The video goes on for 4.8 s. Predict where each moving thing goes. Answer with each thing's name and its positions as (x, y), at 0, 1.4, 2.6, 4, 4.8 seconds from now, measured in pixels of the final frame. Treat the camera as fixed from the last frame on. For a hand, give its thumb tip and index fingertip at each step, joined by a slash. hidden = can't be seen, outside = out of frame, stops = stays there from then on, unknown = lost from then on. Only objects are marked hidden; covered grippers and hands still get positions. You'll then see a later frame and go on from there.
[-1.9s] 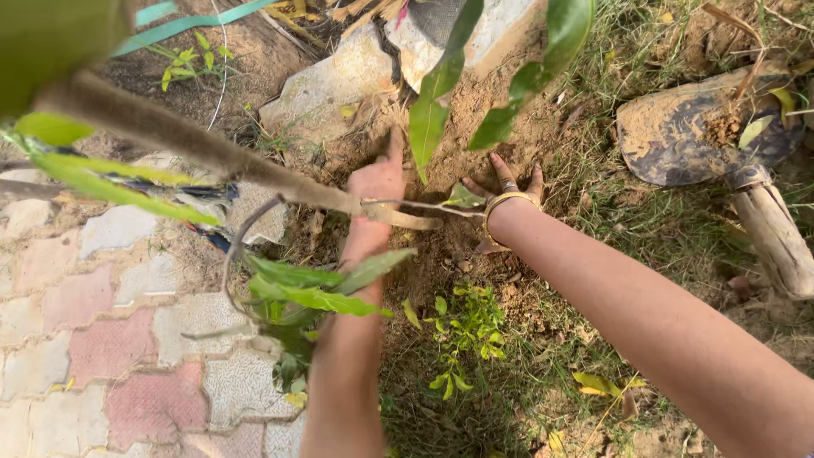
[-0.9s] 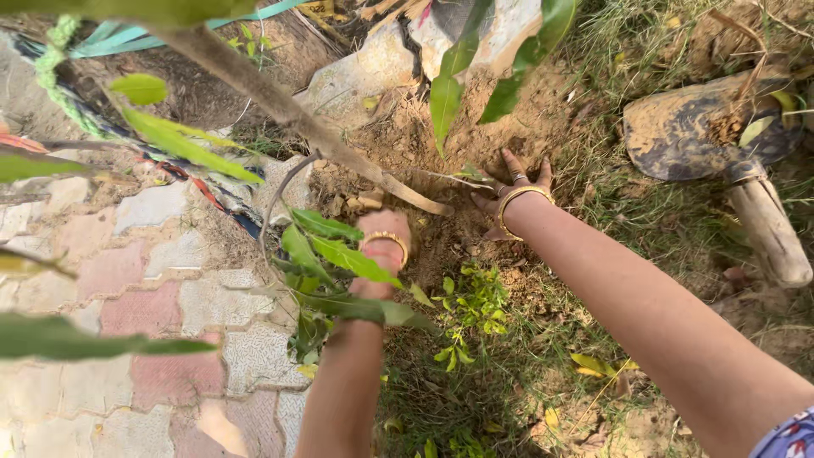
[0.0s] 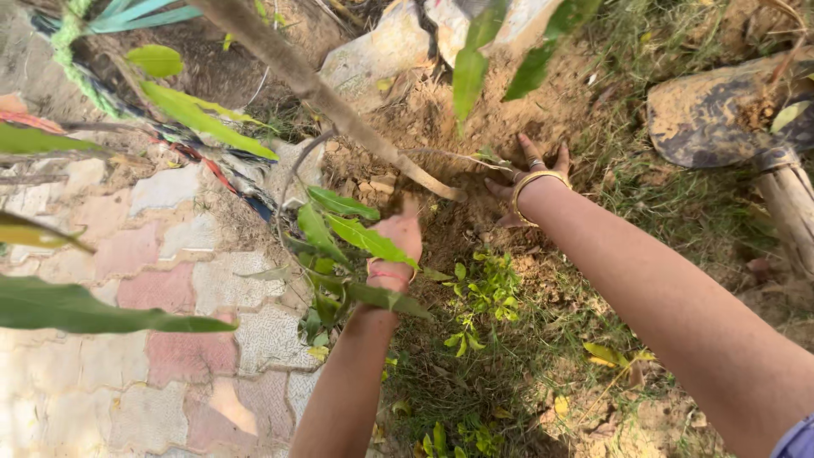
clump of brown soil: hidden hidden hidden (453, 201) (522, 126)
left hand: (412, 213)/(406, 215) (396, 242)/(386, 217) (412, 241)/(397, 236) (421, 176)/(452, 176) (408, 219)/(428, 230)
right hand: (504, 226)/(502, 188) (500, 226)/(489, 183) (516, 235)/(499, 191) (465, 223)/(454, 183) (523, 141)/(537, 134)

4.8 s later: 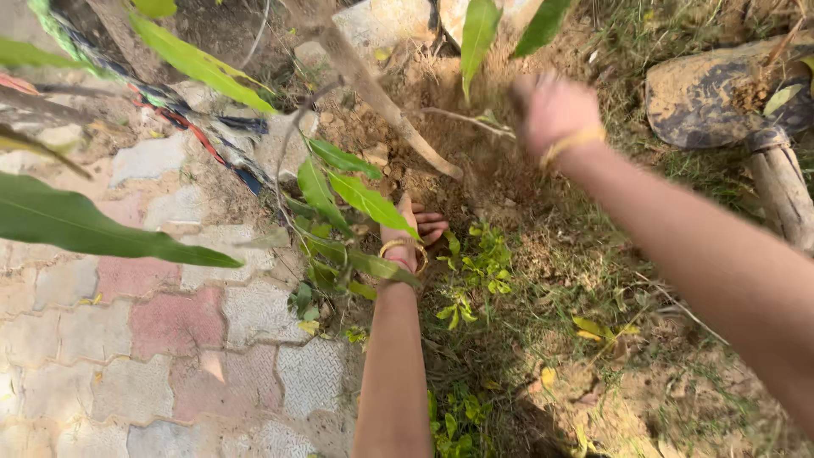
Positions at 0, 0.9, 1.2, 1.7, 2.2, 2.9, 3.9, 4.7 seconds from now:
clump of brown soil: (521, 99) (524, 121) hidden hidden hidden hidden hidden hidden
left hand: (402, 196)/(422, 207) (437, 200)/(437, 205) (535, 174)/(514, 164) (518, 178)/(513, 189) (508, 127)/(514, 137) (522, 212)/(516, 209) (573, 179)/(570, 179) (595, 164)/(578, 162)
right hand: (522, 114)/(535, 109) (525, 149)/(524, 137) (569, 167)/(544, 152) (566, 164)/(541, 143) (544, 181)/(542, 154) (565, 196)/(569, 190) (583, 220)/(601, 195) (587, 225)/(604, 189)

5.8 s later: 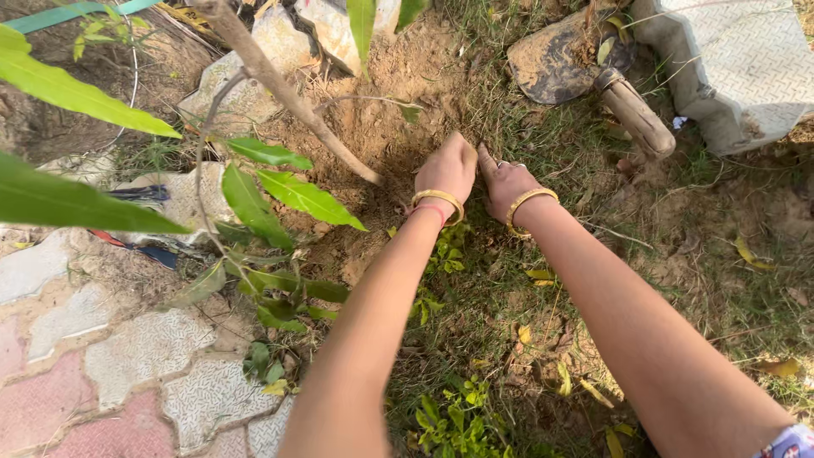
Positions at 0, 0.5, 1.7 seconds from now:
left hand: (465, 145)/(459, 157) (461, 155)/(456, 152) (423, 156)/(423, 162)

